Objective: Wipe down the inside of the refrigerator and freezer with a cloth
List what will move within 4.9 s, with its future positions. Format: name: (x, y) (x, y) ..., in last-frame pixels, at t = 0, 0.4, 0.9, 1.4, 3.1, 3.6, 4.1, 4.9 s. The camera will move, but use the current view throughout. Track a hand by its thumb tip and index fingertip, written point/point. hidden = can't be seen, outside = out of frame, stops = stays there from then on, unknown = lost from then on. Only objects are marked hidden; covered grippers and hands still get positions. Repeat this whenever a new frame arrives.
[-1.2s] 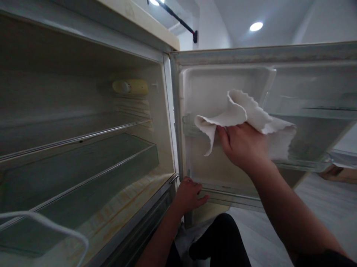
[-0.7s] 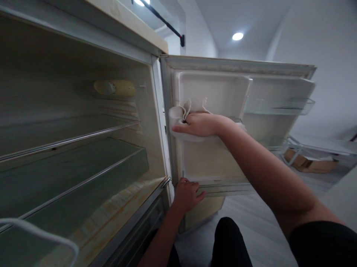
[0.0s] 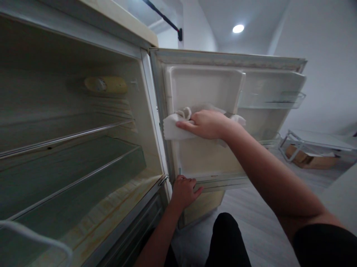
white cleaning cloth: (192, 125) (190, 125) (202, 121) (196, 118) (200, 124) (201, 124) (203, 121) (206, 121)
right hand: (176, 125)/(190, 129) (180, 134)/(191, 129) (195, 134)/(204, 126) (182, 131)/(180, 121) (201, 127)/(208, 125) (201, 127)/(206, 125) (188, 128)/(189, 124) (187, 126)/(185, 123)

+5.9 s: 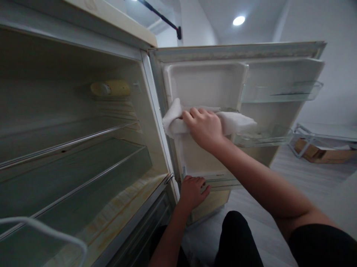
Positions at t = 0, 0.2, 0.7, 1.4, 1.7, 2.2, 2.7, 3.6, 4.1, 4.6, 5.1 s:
white cleaning cloth: (209, 119) (200, 120) (211, 124) (190, 77) (188, 83) (200, 97) (186, 115) (190, 116) (234, 103) (316, 79) (251, 94)
refrigerator door with clear shelves: (231, 117) (229, 116) (229, 118) (226, 121) (228, 121) (224, 121) (226, 121) (228, 121) (225, 126) (227, 129) (227, 126)
left hand: (209, 187)/(204, 188) (207, 186)/(203, 188) (209, 185)/(204, 187) (209, 185)/(204, 186) (208, 185)/(204, 187) (209, 186)/(204, 187) (208, 188)/(203, 188) (206, 188)/(200, 190) (201, 190)/(196, 192) (197, 194)/(193, 195) (201, 192)/(197, 192)
right hand: (187, 122)/(185, 119) (177, 123)/(176, 120) (216, 125)/(215, 124) (185, 108)/(181, 95) (189, 109)/(180, 102) (209, 106)/(207, 101) (188, 118)/(185, 117) (197, 120)/(203, 125) unknown

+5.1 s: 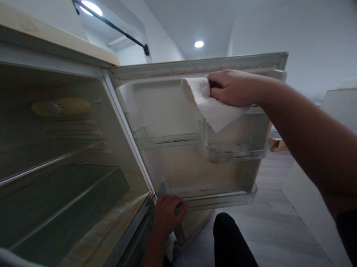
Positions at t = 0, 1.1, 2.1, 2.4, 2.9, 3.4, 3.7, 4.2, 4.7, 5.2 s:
white cleaning cloth: (212, 105) (220, 103) (221, 102) (248, 101) (226, 104) (226, 123) (251, 126) (216, 129) (218, 125) (229, 124)
left hand: (187, 202)/(183, 204) (193, 189)/(190, 193) (186, 202)/(183, 203) (187, 201)/(184, 203) (189, 197)/(186, 200) (187, 201)/(184, 203) (187, 200)/(184, 203) (189, 198)/(186, 201) (191, 194)/(188, 197) (191, 194)/(188, 196)
right hand: (210, 92)/(208, 94) (216, 101)/(219, 107) (229, 119)/(230, 112) (248, 113)/(253, 109) (217, 136)/(206, 117) (230, 133)/(223, 135) (257, 122)/(248, 123) (215, 129)/(213, 122) (211, 134)/(209, 121) (224, 128)/(226, 124)

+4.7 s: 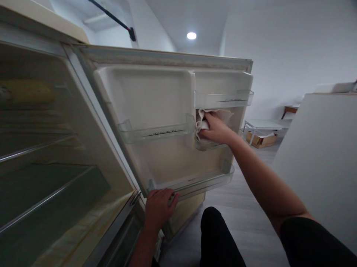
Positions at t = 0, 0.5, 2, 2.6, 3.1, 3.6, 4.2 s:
white cleaning cloth: (206, 122) (217, 122) (206, 145) (218, 141) (207, 135) (232, 129) (216, 146)
right hand: (199, 131)/(197, 118) (212, 125)/(214, 121) (190, 157)/(189, 150) (210, 151)/(204, 146) (201, 142)/(200, 141) (227, 142)/(225, 137) (216, 144)/(214, 140)

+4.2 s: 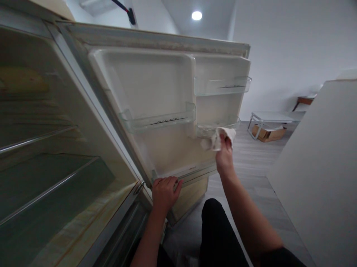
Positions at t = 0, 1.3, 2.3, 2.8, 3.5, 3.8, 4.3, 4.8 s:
white cleaning cloth: (219, 139) hidden (197, 164) (199, 179) (189, 152) (183, 154) (180, 141) (155, 140)
refrigerator door with clear shelves: (184, 111) (188, 113) (188, 112) (188, 112) (191, 112) stops

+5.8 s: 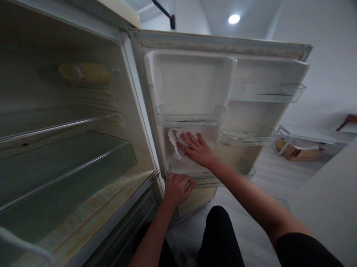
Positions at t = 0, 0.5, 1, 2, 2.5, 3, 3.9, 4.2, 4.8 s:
white cleaning cloth: (183, 144) (187, 159) (227, 157) (191, 163) (219, 157) (179, 160) (176, 161) stops
right hand: (187, 153)/(177, 145) (201, 160)/(188, 158) (241, 156)/(229, 153) (204, 164)/(195, 165) (235, 155)/(222, 153) (189, 159)/(178, 158) (184, 163)/(174, 158) stops

